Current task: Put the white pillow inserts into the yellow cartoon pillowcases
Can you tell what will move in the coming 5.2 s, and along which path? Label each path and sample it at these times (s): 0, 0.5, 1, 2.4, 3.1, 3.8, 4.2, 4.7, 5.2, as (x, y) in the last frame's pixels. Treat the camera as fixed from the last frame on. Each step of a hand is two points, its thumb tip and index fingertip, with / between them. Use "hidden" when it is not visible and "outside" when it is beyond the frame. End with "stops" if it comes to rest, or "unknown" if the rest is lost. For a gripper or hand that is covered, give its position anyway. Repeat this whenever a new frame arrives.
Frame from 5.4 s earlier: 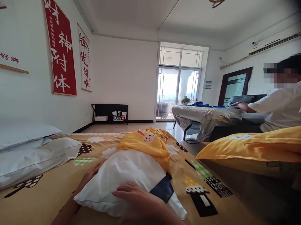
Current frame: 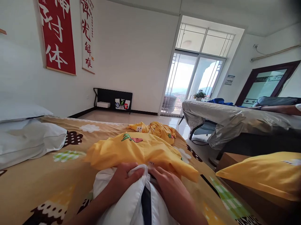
white pillow insert with navy patch: (136, 200) (134, 203) (131, 204) (141, 195) (143, 193) (148, 193) (168, 172) (187, 173) (168, 175)
yellow cartoon rabbit pillowcase: (141, 153) (141, 153) (140, 154) (143, 146) (144, 144) (143, 145) (143, 138) (147, 151) (144, 143)
left hand: (145, 169)/(139, 179) (136, 156)/(137, 159) (118, 170)/(124, 168) (115, 152)/(116, 143) (121, 153)/(124, 153) (115, 151)/(114, 155) (129, 161)/(128, 169) (144, 186)/(144, 195) (133, 169)/(131, 175)
right hand: (154, 176)/(149, 178) (118, 202)/(128, 171) (144, 209)/(127, 180) (157, 166)/(150, 155) (159, 163)/(158, 158) (115, 198)/(116, 178) (148, 165)/(145, 153) (157, 164)/(153, 163) (151, 189)/(140, 178)

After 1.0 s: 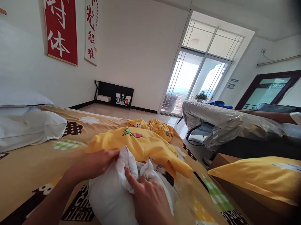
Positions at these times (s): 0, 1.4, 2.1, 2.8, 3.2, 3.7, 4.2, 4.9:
white pillow insert with navy patch: (127, 191) (136, 184) (138, 182) (143, 183) (163, 165) (181, 168) (163, 167) (156, 171)
yellow cartoon rabbit pillowcase: (139, 147) (142, 140) (143, 138) (142, 139) (142, 132) (145, 144) (143, 138) (142, 136)
left hand: (117, 160)/(123, 158) (114, 143)/(116, 135) (120, 145)/(123, 145) (114, 143)/(113, 146) (128, 153)/(126, 160) (140, 176)/(139, 184) (130, 160)/(128, 166) (127, 158)/(125, 162)
right hand: (139, 196)/(125, 169) (154, 159)/(147, 149) (156, 156)/(155, 151) (112, 185)/(114, 167) (145, 157)/(143, 146) (153, 158)/(149, 157) (147, 178)/(138, 168) (183, 191)/(177, 177)

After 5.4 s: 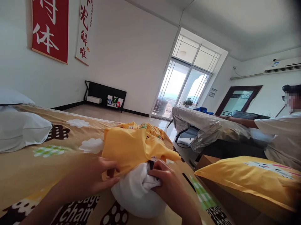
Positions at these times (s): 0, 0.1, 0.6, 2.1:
white pillow insert with navy patch: (139, 191) (131, 195) (136, 201) hidden
yellow cartoon rabbit pillowcase: (134, 148) (133, 148) (126, 151) (126, 162)
left hand: (114, 171)/(113, 175) (112, 166)/(121, 167) (120, 177)/(127, 163) (139, 188)/(143, 187)
right hand: (152, 180)/(146, 180) (129, 186)/(128, 192) (83, 210)/(89, 211) (125, 173)/(118, 172)

